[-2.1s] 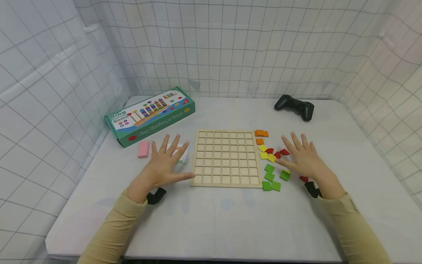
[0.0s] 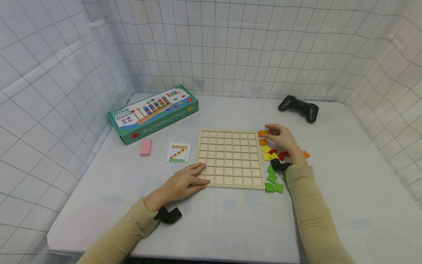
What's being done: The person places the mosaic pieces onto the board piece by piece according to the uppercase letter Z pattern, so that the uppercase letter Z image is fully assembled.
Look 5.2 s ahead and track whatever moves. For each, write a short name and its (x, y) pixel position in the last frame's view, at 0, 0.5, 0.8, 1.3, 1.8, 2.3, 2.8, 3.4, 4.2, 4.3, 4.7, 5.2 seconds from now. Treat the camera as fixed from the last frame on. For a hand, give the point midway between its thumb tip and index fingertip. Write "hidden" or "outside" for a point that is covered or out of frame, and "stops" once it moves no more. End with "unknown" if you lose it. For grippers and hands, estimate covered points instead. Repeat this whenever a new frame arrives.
orange square tile: (264, 133) (264, 132) (264, 133) (263, 128) (233, 125) (211, 133) (212, 140) stops
right hand: (257, 131) (256, 132) (256, 133) (255, 127) (226, 124) (204, 132) (205, 139) (205, 140) (234, 122) (243, 120) (255, 122) (261, 126)

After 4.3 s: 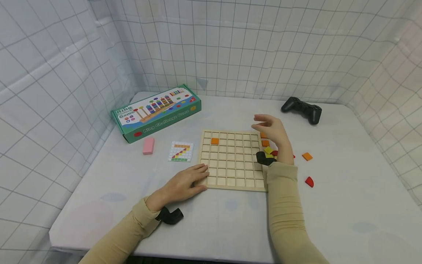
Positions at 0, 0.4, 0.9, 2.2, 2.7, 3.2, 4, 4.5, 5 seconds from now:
orange square tile: (271, 136) (271, 136) (271, 136) (271, 136) (272, 136) (262, 127) (225, 138) (223, 141) (222, 141)
right hand: (246, 121) (258, 123) (264, 127) (266, 135) (267, 135) (256, 127) (218, 137) stops

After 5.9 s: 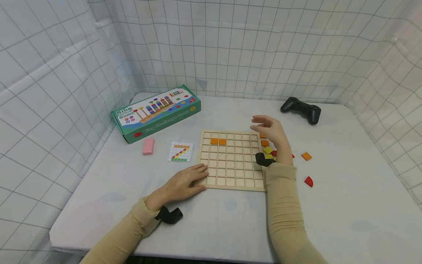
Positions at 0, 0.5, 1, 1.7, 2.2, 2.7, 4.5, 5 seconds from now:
orange square tile: (263, 135) (263, 135) (263, 135) (263, 135) (264, 134) (257, 132) (230, 142) (230, 142)
right hand: (245, 122) (255, 124) (257, 128) (257, 133) (258, 133) (251, 132) (244, 129) (255, 130)

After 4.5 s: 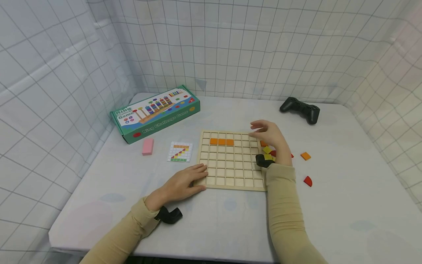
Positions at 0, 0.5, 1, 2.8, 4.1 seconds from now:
orange square tile: (264, 144) (264, 144) (264, 144) (263, 139) (238, 143)
right hand: (243, 129) (254, 130) (257, 133) (257, 135) (233, 137)

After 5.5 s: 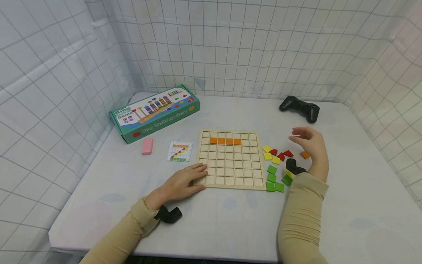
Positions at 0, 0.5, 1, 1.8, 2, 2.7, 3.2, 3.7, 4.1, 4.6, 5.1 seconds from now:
orange square tile: (305, 155) (305, 155) (305, 155) (305, 155) (305, 155) (282, 137) (252, 137) (245, 142) stops
right hand: (284, 132) (289, 136) (293, 140) (296, 151) (296, 152) (275, 137) (246, 133) (240, 138) (245, 136) (256, 138) (259, 142)

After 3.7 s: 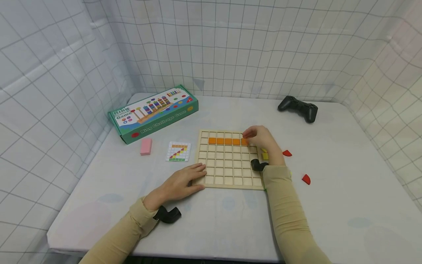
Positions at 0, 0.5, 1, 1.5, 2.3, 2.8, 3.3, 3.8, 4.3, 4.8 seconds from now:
yellow square tile: (265, 149) (265, 149) (265, 149) (265, 149) (265, 147) (267, 146) (254, 143) (245, 147) stops
right hand: (239, 138) (243, 136) (254, 138) (258, 142) (256, 145) (257, 144) (249, 139) (240, 143) stops

